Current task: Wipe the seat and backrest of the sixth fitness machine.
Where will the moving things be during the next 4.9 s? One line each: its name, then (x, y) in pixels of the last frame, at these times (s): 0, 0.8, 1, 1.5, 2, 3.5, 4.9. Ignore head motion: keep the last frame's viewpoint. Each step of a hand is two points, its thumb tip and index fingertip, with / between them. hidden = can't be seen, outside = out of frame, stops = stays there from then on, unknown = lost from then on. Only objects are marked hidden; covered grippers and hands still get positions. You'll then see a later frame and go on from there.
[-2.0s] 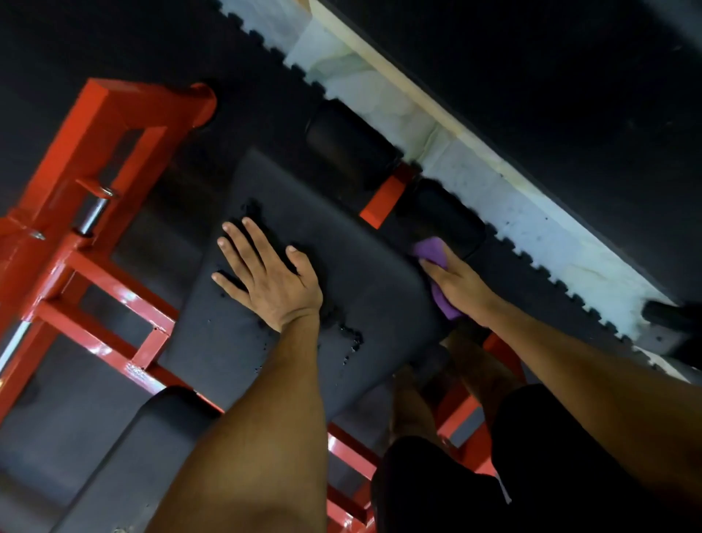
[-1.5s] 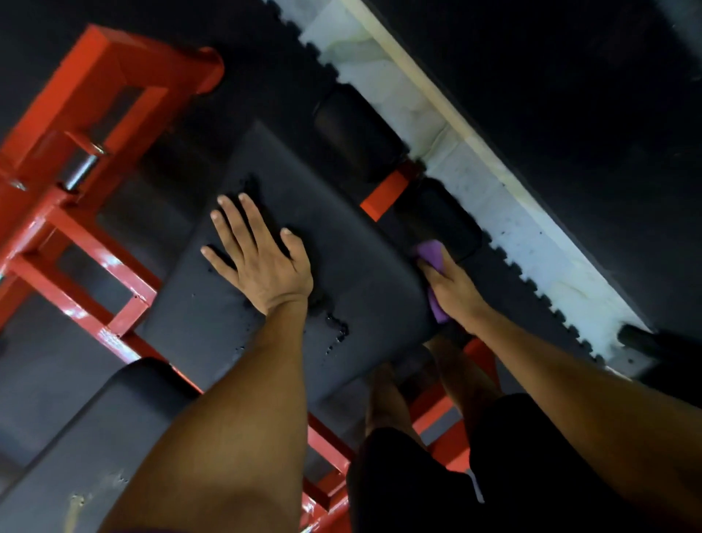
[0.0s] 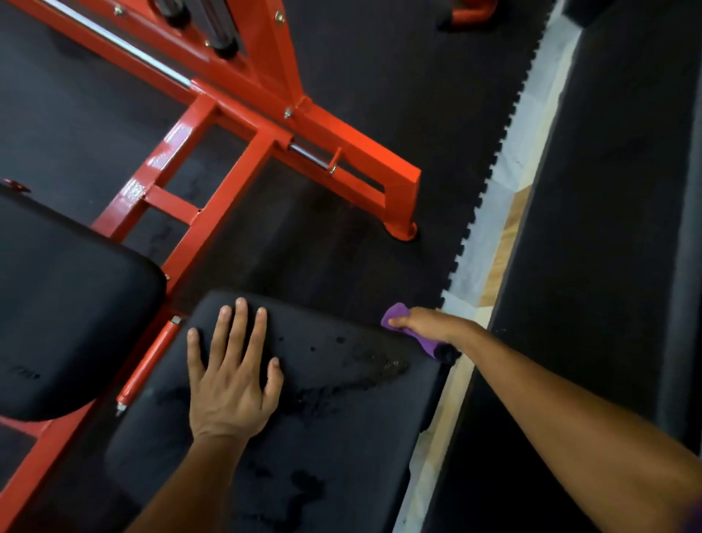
purple and black cloth: (415, 331) (413, 324) (419, 333) (328, 306) (322, 306) (260, 282) (189, 330)
left hand: (269, 358)/(252, 313) (269, 359)/(252, 314) (269, 358)/(253, 312) (268, 360)/(252, 313) (272, 360)/(255, 311) (272, 358)/(254, 311) (61, 332)/(55, 276)
right hand: (386, 319)/(397, 331) (390, 321)/(394, 324) (393, 318)/(395, 313) (308, 304)/(313, 286) (298, 298)/(305, 289) (232, 278)/(242, 266) (167, 362)/(161, 342)

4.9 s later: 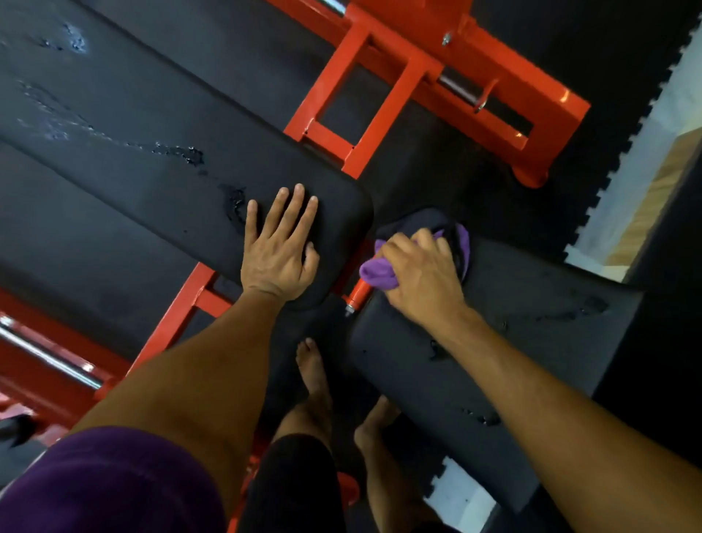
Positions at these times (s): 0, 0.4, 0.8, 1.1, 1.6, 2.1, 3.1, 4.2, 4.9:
purple and black cloth: (415, 253) (375, 328) (346, 435) (314, 409) (374, 397) (367, 382) (486, 499) (482, 506) (514, 483)
left hand: (307, 245)/(306, 197) (306, 247)/(306, 198) (387, 302)/(422, 274) (441, 354)/(484, 351) (440, 354)/(483, 351) (440, 353)/(484, 350) (486, 415)/(535, 427) (483, 412)/(533, 425) (500, 350)/(526, 316)
right hand: (393, 278)/(391, 260) (338, 358)/(341, 340) (387, 433)/(368, 425) (347, 424)/(329, 403) (400, 423)/(388, 401) (399, 410)/(375, 396) (511, 513)/(494, 507) (510, 520)/(493, 512) (495, 467)/(544, 477)

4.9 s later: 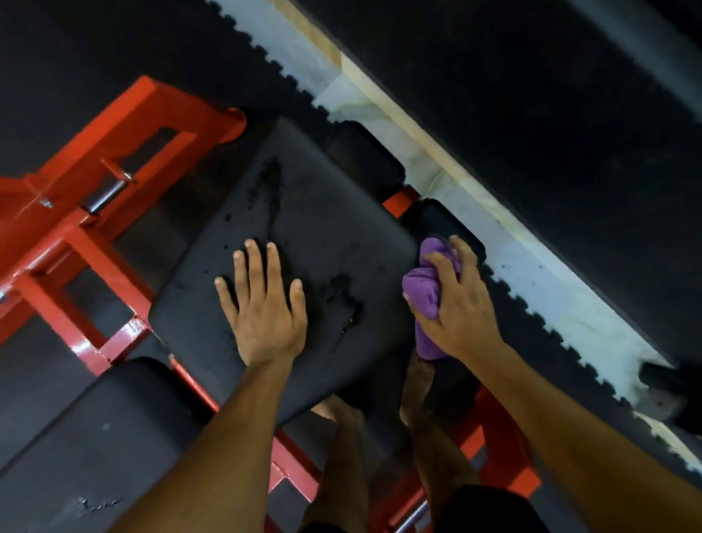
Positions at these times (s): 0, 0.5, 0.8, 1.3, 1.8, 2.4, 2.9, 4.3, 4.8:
purple and black cloth: (430, 292) (402, 284) (419, 290) (406, 296) (396, 277) (265, 164) (284, 178) (314, 274) (270, 233)
left hand: (288, 282)/(258, 249) (284, 282)/(259, 248) (284, 282)/(258, 247) (284, 281)/(261, 247) (287, 282)/(265, 250) (238, 270)/(212, 241) (240, 270)/(212, 240) (224, 312)/(183, 293) (221, 311)/(180, 291)
right hand: (412, 306)/(432, 260) (386, 302)/(397, 241) (431, 307)/(398, 257) (423, 308)/(386, 274) (410, 283)/(370, 246) (270, 178)/(237, 149) (306, 201)/(264, 165) (323, 310)/(286, 282) (283, 249)/(241, 217)

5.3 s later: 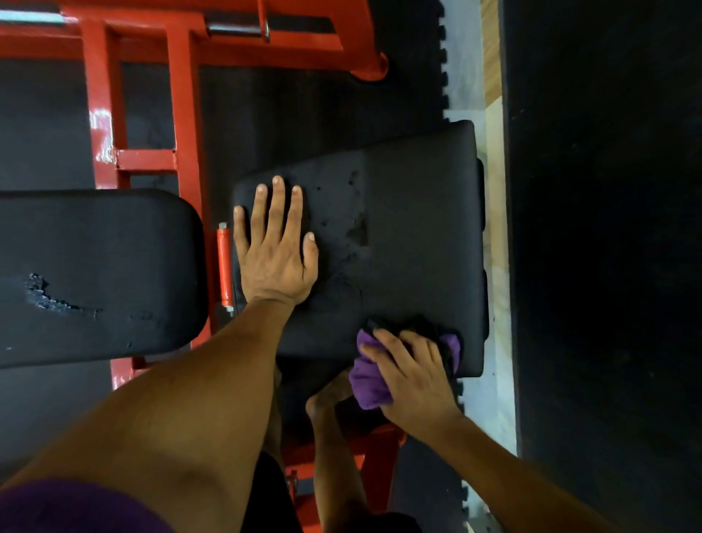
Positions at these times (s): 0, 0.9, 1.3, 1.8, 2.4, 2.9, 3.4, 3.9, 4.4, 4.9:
purple and black cloth: (395, 363) (384, 267) (348, 237) (356, 189) (290, 186) (277, 198) (349, 267) (344, 298) (323, 335) (258, 347)
left hand: (304, 232)/(286, 189) (302, 233)/(287, 192) (299, 236)/(284, 194) (300, 233)/(284, 192) (167, 278)/(123, 256) (171, 282)/(123, 258) stops
right hand: (386, 402)/(369, 353) (379, 267)/(380, 219) (348, 255)/(337, 209) (346, 204)/(340, 155) (273, 184)/(268, 153) (281, 214)/(245, 185) (356, 285)/(314, 264) (354, 315)/(310, 306) (337, 349)/(297, 357) (268, 363)/(224, 372)

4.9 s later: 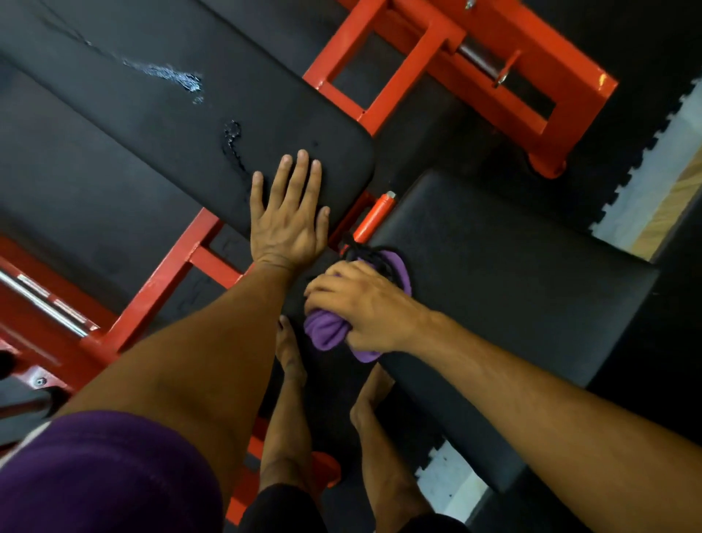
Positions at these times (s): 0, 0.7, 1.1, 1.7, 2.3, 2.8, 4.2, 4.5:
purple and black cloth: (353, 308) outside outside (150, 3) outside outside outside outside
left hand: (320, 205)/(306, 162) (152, 83)/(112, 52) (154, 88)/(113, 51) (140, 61)/(116, 53) outside outside (25, 4)/outside (24, 5)/outside
right hand: (350, 328)/(313, 306) outside (138, 8)/outside (129, 10)/outside outside outside outside outside

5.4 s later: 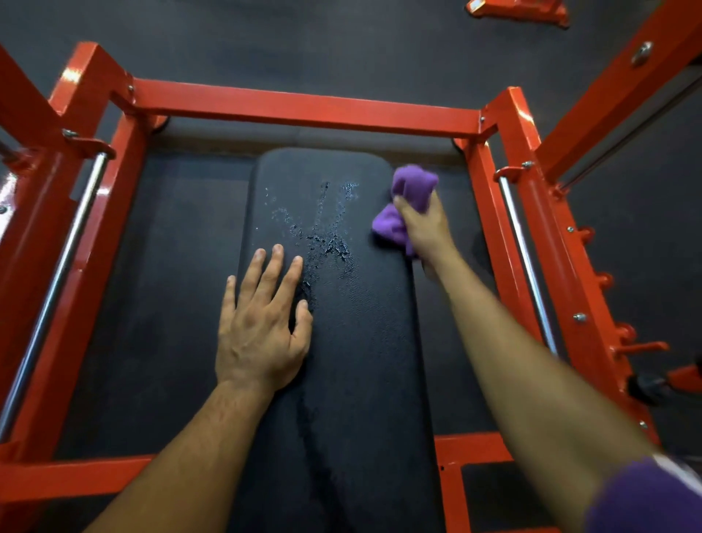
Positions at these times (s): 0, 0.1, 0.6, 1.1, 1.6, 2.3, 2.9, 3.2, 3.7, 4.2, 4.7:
purple and black cloth: (406, 207) (413, 253) (405, 238) (358, 204) (365, 241) (367, 232) (369, 231) (370, 228) (369, 227) (368, 228) (359, 198)
left hand: (300, 301)/(291, 257) (300, 301)/(291, 256) (298, 306)/(293, 259) (298, 302)/(291, 255) (298, 303)/(291, 255) (300, 302)/(293, 258) (302, 343)/(285, 289) (305, 341)/(289, 283) (306, 346)/(283, 293) (306, 345)/(283, 295) (313, 361)/(286, 307)
right hand: (393, 205)/(403, 196) (397, 241)/(407, 234) (399, 233)/(403, 212) (341, 204)/(341, 168) (362, 246)/(350, 209) (351, 241)/(356, 209) (351, 244)/(360, 207) (355, 242)/(361, 206) (353, 239)/(361, 206) (354, 240)/(360, 208) (351, 187)/(353, 172)

